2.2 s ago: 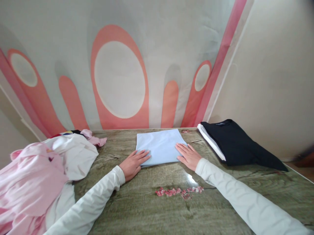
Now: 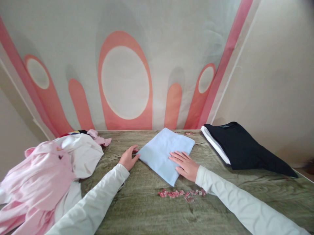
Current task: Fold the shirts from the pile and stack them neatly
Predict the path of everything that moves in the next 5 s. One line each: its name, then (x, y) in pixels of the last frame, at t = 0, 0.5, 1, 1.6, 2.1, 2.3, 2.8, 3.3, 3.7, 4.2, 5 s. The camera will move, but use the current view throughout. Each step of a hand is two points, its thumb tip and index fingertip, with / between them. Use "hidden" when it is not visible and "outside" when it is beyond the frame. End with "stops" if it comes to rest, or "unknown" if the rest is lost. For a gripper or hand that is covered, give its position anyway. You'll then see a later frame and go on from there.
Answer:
light blue polo shirt: (166, 153) (173, 147) (173, 146) (173, 147) (175, 146) (174, 146) (175, 146) stops
left hand: (140, 155)/(139, 147) (150, 164)/(153, 152) (153, 166)/(159, 155) (180, 193)/(189, 184) (147, 148)/(154, 139) (146, 145)/(152, 139) (156, 148)/(152, 149) (168, 162)/(167, 147) (164, 160)/(165, 145) (162, 154)/(167, 147) (179, 181)/(183, 180)
right hand: (177, 168)/(170, 158) (190, 151)/(186, 146) (178, 170)/(174, 157) (200, 155)/(188, 148) (179, 171)/(175, 158) (179, 167)/(175, 158) (199, 164)/(194, 154) (204, 164)/(196, 154) (199, 168)/(188, 158) (185, 179)/(178, 165) (206, 162)/(196, 160)

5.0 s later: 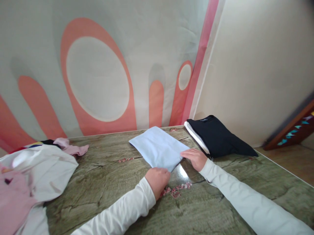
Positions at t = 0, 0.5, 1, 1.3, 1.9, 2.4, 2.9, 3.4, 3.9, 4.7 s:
light blue polo shirt: (159, 148) (158, 148) (157, 148) (156, 150) (153, 158) stops
left hand: (165, 180)/(169, 179) (178, 189)/(175, 168) (175, 187)/(173, 168) (168, 182)/(165, 172) (166, 174)/(163, 158) (166, 175)/(163, 158) (151, 182)/(146, 164) (150, 185)/(145, 167) (150, 185)/(144, 166) (160, 197)/(158, 175)
right hand: (189, 157)/(180, 157) (184, 163)/(174, 159) (192, 157)/(181, 151) (186, 162)/(177, 160) (174, 178)/(164, 178) (165, 145)/(163, 138) (141, 159)/(133, 153) (135, 146)/(134, 141) (139, 152)/(136, 145) (170, 136)/(167, 131)

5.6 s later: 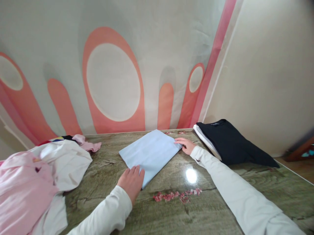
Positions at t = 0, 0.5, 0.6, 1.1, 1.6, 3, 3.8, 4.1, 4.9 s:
light blue polo shirt: (151, 154) (149, 152) (150, 152) (145, 151) (140, 153) (162, 167) stops
left hand: (138, 182)/(145, 173) (148, 178)/(158, 170) (147, 176)/(156, 168) (127, 176)/(134, 163) (157, 167)/(162, 159) (132, 140)/(134, 142) (140, 146)/(139, 139) (142, 144)/(144, 139) (153, 152)/(153, 144)
right hand: (185, 147)/(174, 142) (181, 151)/(173, 144) (180, 151)/(173, 144) (175, 155)/(168, 152) (166, 168)/(163, 166) (201, 129)/(196, 120) (175, 144)/(174, 137) (176, 141)/(175, 137) (168, 152)/(165, 144)

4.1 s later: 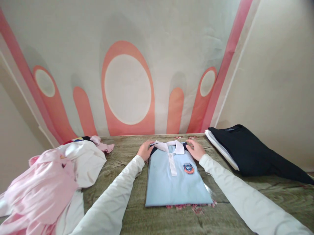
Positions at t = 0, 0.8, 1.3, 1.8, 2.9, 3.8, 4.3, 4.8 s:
light blue polo shirt: (174, 172) (175, 173) (175, 171) (174, 171) hidden hidden hidden (169, 155)
left hand: (153, 147)/(155, 142) (163, 156)/(163, 147) (161, 152)/(162, 146) (180, 167)/(180, 157) unknown
right hand: (187, 146)/(186, 141) (179, 156)/(175, 149) (179, 155)/(178, 147) (186, 148)/(183, 143) (189, 159)/(192, 163) (188, 160)/(194, 165) (190, 167)/(200, 175) (191, 167)/(199, 172)

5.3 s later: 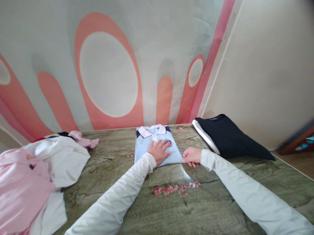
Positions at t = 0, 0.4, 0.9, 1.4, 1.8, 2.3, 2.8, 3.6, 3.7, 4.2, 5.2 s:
left hand: (171, 153)/(171, 143) (173, 157)/(175, 149) (176, 162)/(176, 150) stops
right hand: (181, 163)/(187, 162) (182, 158)/(182, 157) (179, 160)/(184, 161) (180, 156)/(183, 158) (177, 154)/(183, 158) (178, 158)/(186, 161) (178, 152)/(174, 146) (159, 156)/(156, 146) (152, 154)/(149, 146) (142, 159)/(140, 152) (143, 160)/(140, 152)

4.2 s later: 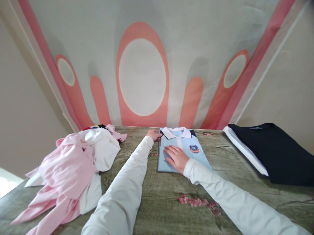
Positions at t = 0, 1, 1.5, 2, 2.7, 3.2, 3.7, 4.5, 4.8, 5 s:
left hand: (164, 134)/(160, 132) (163, 145)/(159, 139) (163, 137)/(159, 133) (164, 131)/(163, 129) (162, 131)/(163, 128) (163, 140)/(164, 135) (162, 156)/(161, 150) (164, 166)/(161, 155) (163, 171)/(164, 160) (162, 171)/(163, 163)

